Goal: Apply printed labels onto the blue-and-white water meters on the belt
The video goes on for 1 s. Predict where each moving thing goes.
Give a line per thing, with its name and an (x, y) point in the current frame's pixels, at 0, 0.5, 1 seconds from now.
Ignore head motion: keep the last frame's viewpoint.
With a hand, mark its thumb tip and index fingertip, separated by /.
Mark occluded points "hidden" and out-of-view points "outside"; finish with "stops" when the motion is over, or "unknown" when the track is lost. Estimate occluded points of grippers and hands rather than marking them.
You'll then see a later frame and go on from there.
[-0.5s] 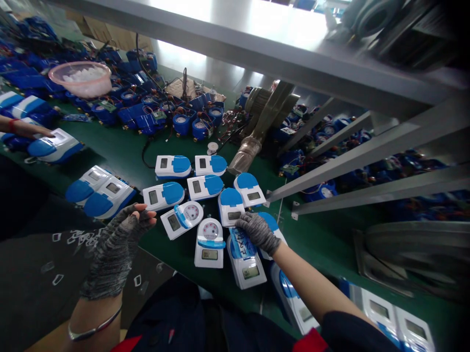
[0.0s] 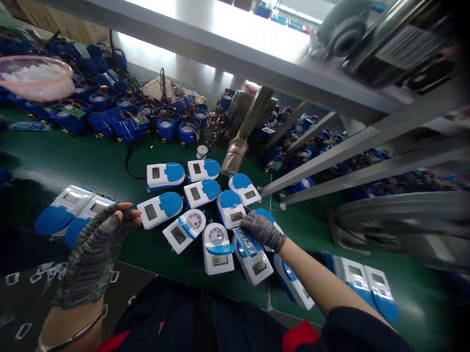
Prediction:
blue printed card: (248, 241) (188, 195) (183, 193)
left hand: (125, 215)/(127, 208) (91, 192)/(98, 187) (77, 183)/(86, 181)
right hand: (247, 225)/(243, 227) (194, 195)/(192, 192) (186, 197)/(191, 195)

